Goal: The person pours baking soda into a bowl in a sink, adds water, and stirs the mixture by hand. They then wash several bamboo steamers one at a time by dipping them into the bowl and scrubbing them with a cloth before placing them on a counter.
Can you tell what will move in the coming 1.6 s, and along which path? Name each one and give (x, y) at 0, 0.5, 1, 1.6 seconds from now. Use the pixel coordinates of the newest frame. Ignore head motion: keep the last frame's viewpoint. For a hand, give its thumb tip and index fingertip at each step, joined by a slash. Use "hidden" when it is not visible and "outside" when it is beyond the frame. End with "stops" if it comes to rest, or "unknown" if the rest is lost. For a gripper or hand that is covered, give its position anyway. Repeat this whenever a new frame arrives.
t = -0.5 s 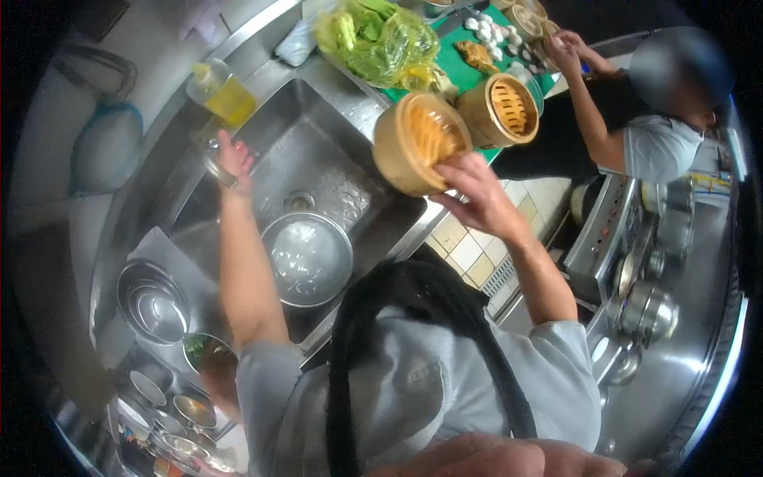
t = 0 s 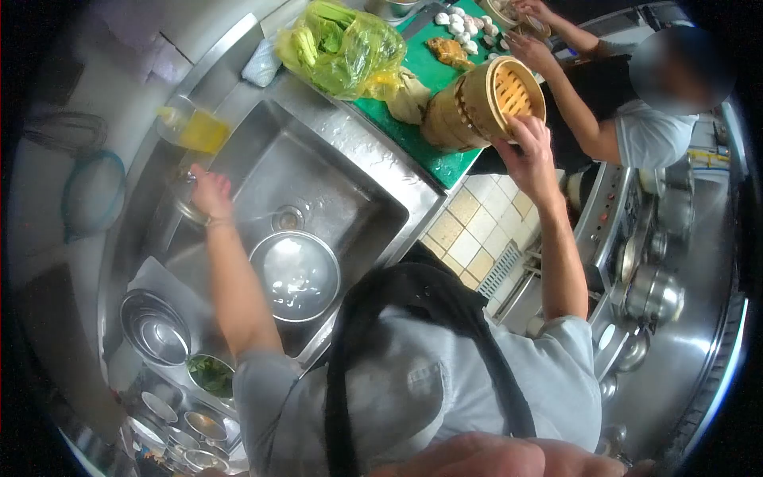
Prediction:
clear glass bowl: (191, 194) (180, 213) (211, 195) (177, 210)
left hand: (193, 164)/(208, 171) (184, 174)/(205, 170) (214, 174)/(203, 179) (195, 198)/(186, 193)

